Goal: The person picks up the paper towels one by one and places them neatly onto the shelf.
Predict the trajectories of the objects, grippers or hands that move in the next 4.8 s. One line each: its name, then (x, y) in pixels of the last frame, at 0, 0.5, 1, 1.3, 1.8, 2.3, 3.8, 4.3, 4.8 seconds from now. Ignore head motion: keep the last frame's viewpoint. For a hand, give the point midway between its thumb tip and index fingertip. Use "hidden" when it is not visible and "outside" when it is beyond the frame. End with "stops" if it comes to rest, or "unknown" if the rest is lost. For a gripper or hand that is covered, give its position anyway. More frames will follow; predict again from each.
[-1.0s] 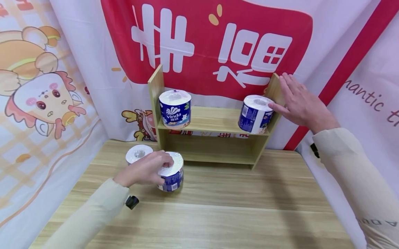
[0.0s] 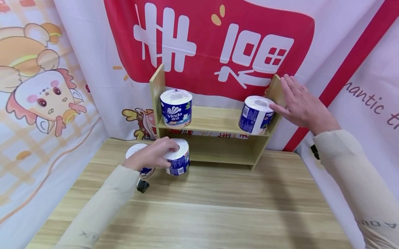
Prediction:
blue-wrapped paper roll: (177, 157) (177, 153) (178, 149) (177, 147) (177, 146) stops
left hand: (173, 158) (172, 153) (174, 150) (175, 149) (174, 147) (173, 146) (150, 150) (138, 159) (138, 160)

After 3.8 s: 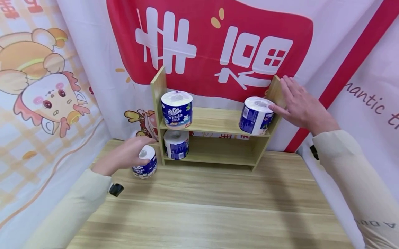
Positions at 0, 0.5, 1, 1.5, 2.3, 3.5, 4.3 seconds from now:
blue-wrapped paper roll: (143, 162) (143, 162) (144, 162) (144, 162) (145, 163) (153, 173) (172, 175)
left hand: (151, 150) (140, 159) (139, 160) (142, 161) (142, 163) (151, 174) (169, 176)

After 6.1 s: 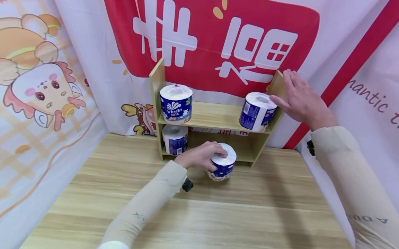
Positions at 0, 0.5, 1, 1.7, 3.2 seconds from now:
blue-wrapped paper roll: (221, 163) (230, 158) (236, 154) (241, 151) (245, 148)
left hand: (219, 163) (227, 159) (233, 155) (238, 152) (244, 147)

